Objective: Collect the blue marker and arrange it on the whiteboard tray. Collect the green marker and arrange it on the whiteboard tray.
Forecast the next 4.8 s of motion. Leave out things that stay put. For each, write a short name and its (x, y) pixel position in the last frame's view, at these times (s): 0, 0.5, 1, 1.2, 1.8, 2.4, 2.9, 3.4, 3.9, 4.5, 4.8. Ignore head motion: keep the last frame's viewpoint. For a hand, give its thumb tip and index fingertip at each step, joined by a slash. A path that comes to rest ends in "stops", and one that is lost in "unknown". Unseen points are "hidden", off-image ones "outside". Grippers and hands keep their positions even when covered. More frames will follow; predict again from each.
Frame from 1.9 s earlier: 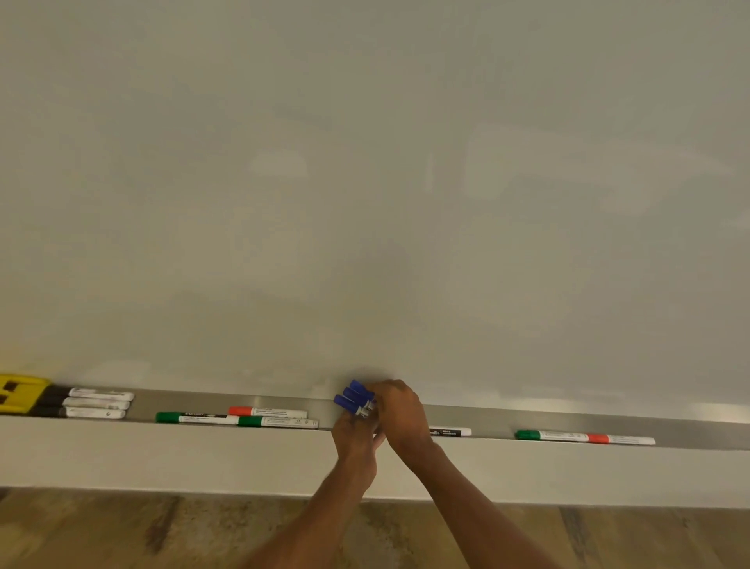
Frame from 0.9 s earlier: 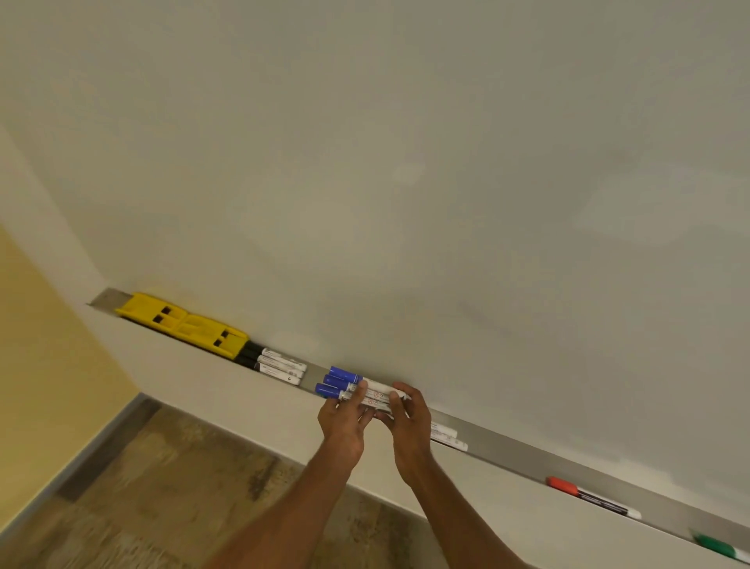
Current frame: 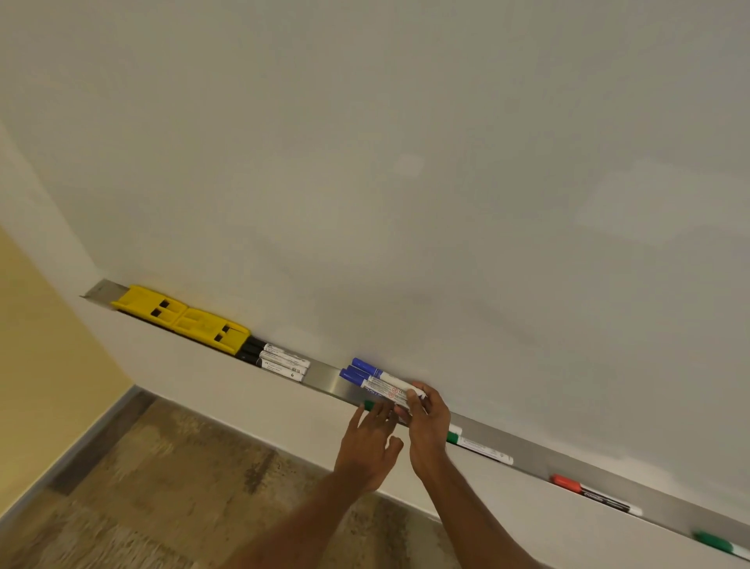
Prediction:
bunch of blue-capped markers: (382, 385) (405, 395) (369, 386) (363, 387) (353, 385) (347, 385) (341, 383) stops
green-capped marker: (377, 408) (414, 425) (448, 437) (448, 437) (448, 437) (448, 437) (448, 437) (436, 434) (435, 432) (434, 411) (441, 412)
green-capped marker: (478, 448) (518, 465) stops
red-capped marker with black label: (455, 429) (490, 444) (472, 439) stops
left hand: (403, 434)/(401, 406) (438, 454)/(438, 426) (351, 424)/(338, 380) (351, 418)/(335, 370) (351, 408)/(350, 369) (344, 410)/(341, 371) (340, 406)/(334, 367) (379, 417)/(375, 381) (404, 415)/(396, 383) (436, 407)/(445, 404) (435, 403)/(446, 404)
right hand: (412, 391)/(412, 384) (436, 403)/(436, 394) (392, 392)/(394, 385) (384, 387)/(387, 380) (382, 386)/(383, 384) (384, 392)/(383, 389) (381, 391)/(377, 390) (417, 411)/(412, 408) (424, 417)/(421, 414) (444, 408)/(434, 402) (501, 436)/(495, 425)

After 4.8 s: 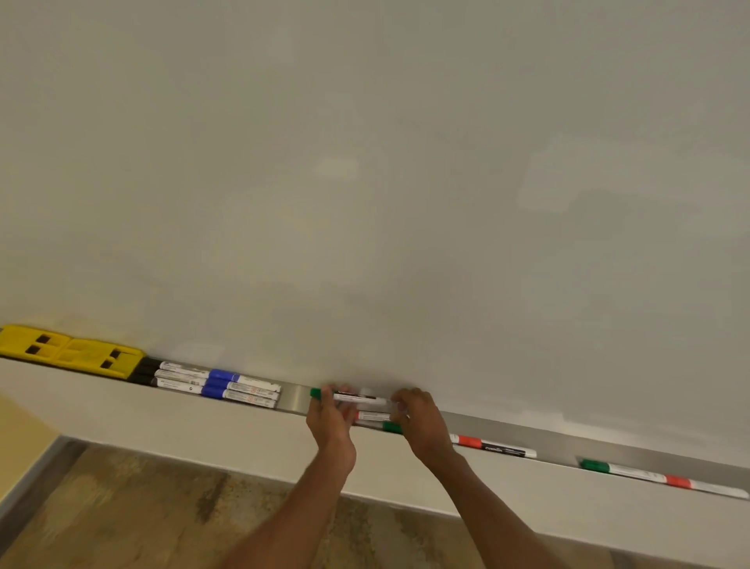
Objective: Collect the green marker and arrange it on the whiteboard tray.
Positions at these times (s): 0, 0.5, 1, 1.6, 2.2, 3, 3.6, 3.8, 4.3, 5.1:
green-capped marker: (348, 398) (351, 403) (364, 415) (393, 409) (420, 418) (441, 424) (446, 429) (444, 431) (387, 409) (278, 406)
green-capped marker: (401, 431) (418, 432) (427, 414) (408, 403) (434, 413) (458, 419) (460, 420) (457, 423) (393, 402) (269, 398)
green-capped marker: (623, 472) (623, 472) (623, 472) (623, 472) (623, 472) (601, 467) (532, 428) (478, 411) (404, 394) (293, 391)
left hand: (329, 389)/(339, 387) (337, 395)/(346, 394) (338, 403)/(353, 406) (406, 400)/(401, 393) (430, 411)/(426, 405) (452, 416)/(451, 412) (458, 420)/(453, 414) (460, 422)/(453, 412) (402, 401)/(395, 392) (275, 392)/(269, 390)
right hand: (397, 409)/(393, 399) (430, 430)/(428, 425) (448, 423)/(436, 415) (423, 406)/(416, 405) (539, 442)/(527, 432) (621, 472)/(602, 461) (542, 428)/(534, 422) (487, 413)/(476, 404) (403, 399)/(400, 403) (346, 412)/(333, 404)

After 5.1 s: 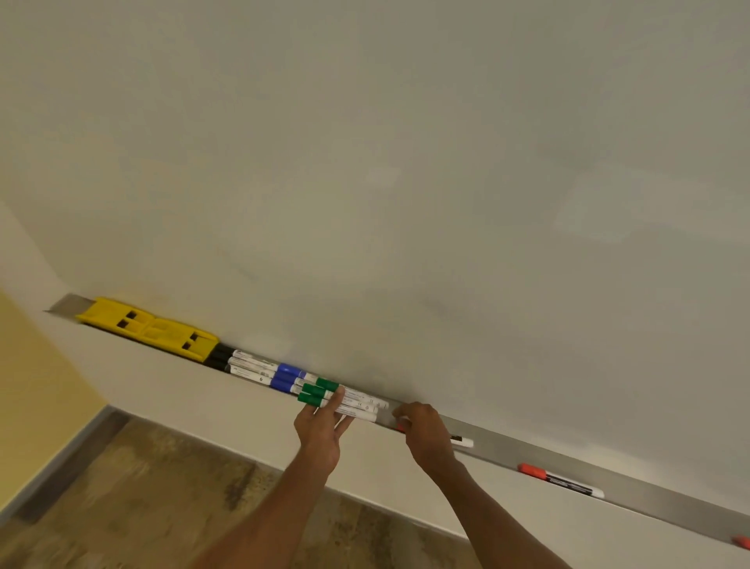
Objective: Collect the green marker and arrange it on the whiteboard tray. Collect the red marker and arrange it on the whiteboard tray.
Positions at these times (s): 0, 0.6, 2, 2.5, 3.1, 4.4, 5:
green-capped marker: (337, 407) (343, 415) (377, 414) (393, 423) (391, 423) (377, 419) (369, 416)
green-capped marker: (341, 399) (347, 405) (381, 406) (395, 414) (389, 413) (380, 411) (372, 409)
green-capped marker: (353, 394) (357, 401) (391, 398) (398, 406) (392, 405) (383, 403) (377, 401)
red-capped marker with black label: (436, 436) (483, 455) (490, 458) (490, 458) (490, 458) (490, 458) (483, 454)
left hand: (345, 394)/(337, 391) (349, 402)/(340, 396) (356, 387)/(343, 376) (381, 432)/(375, 403) (372, 470)/(363, 423) (372, 451)/(361, 412) (433, 456)/(428, 426)
right hand: (408, 423)/(395, 413) (462, 445)/(446, 441) (410, 410)/(411, 403) (417, 418)/(417, 411) (415, 415)/(414, 410) (424, 418)/(413, 414) (478, 443)/(474, 438)

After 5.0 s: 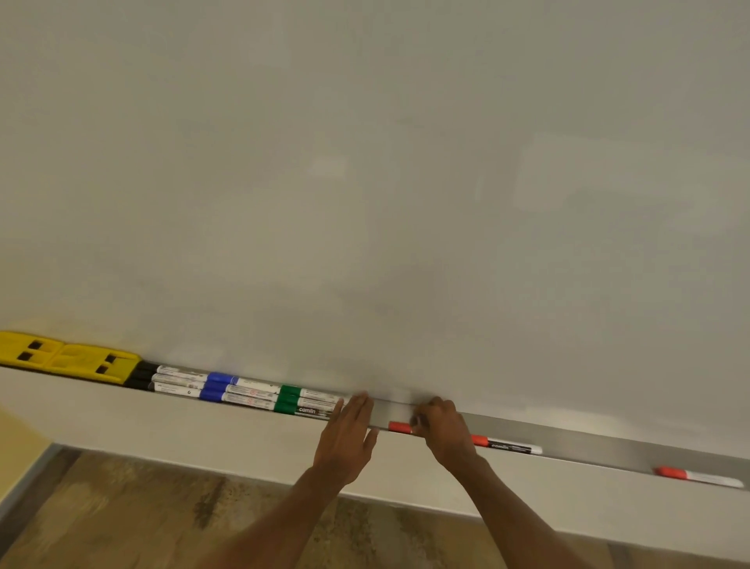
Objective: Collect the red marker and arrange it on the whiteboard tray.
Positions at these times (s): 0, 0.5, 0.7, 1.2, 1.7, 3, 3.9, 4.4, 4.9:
red-capped marker with black label: (422, 432) (430, 433) (430, 418) (415, 410) (414, 414) (453, 428) (458, 425) (452, 426) (450, 427)
red-capped marker with black label: (505, 445) (505, 445) (505, 445) (505, 445) (494, 443) (453, 419) (451, 417) (445, 418) (443, 418)
red-capped white marker: (700, 478) (700, 478) (700, 478) (700, 478) (700, 478) (700, 478) (685, 478) (660, 475) (599, 462)
left hand: (375, 441)/(368, 412) (393, 425)/(385, 401) (403, 418)/(393, 402) (400, 400)/(407, 398) (399, 404)/(402, 402) (452, 416)/(448, 407) (445, 412)/(452, 407) (442, 413)/(444, 406) (439, 414)/(443, 408)
right hand: (419, 421)/(416, 417) (431, 431)/(428, 426) (441, 422)/(430, 418) (426, 413)/(414, 406) (499, 436)/(490, 431) (470, 420)/(457, 414) (706, 484)/(670, 464) (678, 479)/(646, 469) (604, 471)/(587, 460)

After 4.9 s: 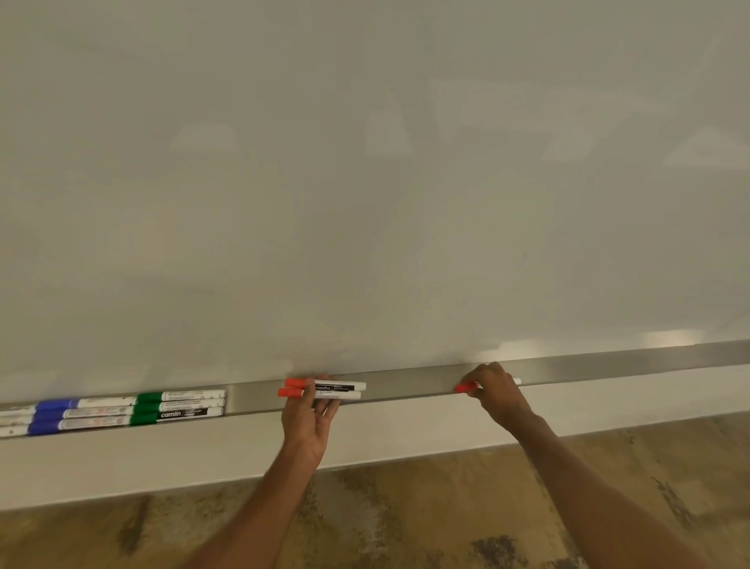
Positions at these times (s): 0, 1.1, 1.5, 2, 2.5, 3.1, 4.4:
red-capped marker with black label: (320, 394) (281, 404) (273, 405) (274, 402) (275, 400) (276, 405) (267, 408)
red-capped marker with black label: (325, 385) (278, 398) (278, 385) (282, 382) (280, 385) (276, 387) (260, 389)
red-capped white marker: (487, 384) (276, 392) (266, 397) (267, 395) (267, 398) (265, 399) (254, 400)
left hand: (314, 383)/(318, 376) (296, 391)/(289, 382) (277, 388)/(273, 384) (280, 386)/(276, 383) (281, 387)/(267, 385) (266, 414)/(260, 392) (272, 421)/(246, 380)
right hand: (474, 395)/(459, 389) (277, 385)/(281, 392) (310, 367)/(302, 366) (312, 382)/(313, 372) (309, 387)/(313, 378) (308, 389)/(312, 379) (316, 386)/(301, 384)

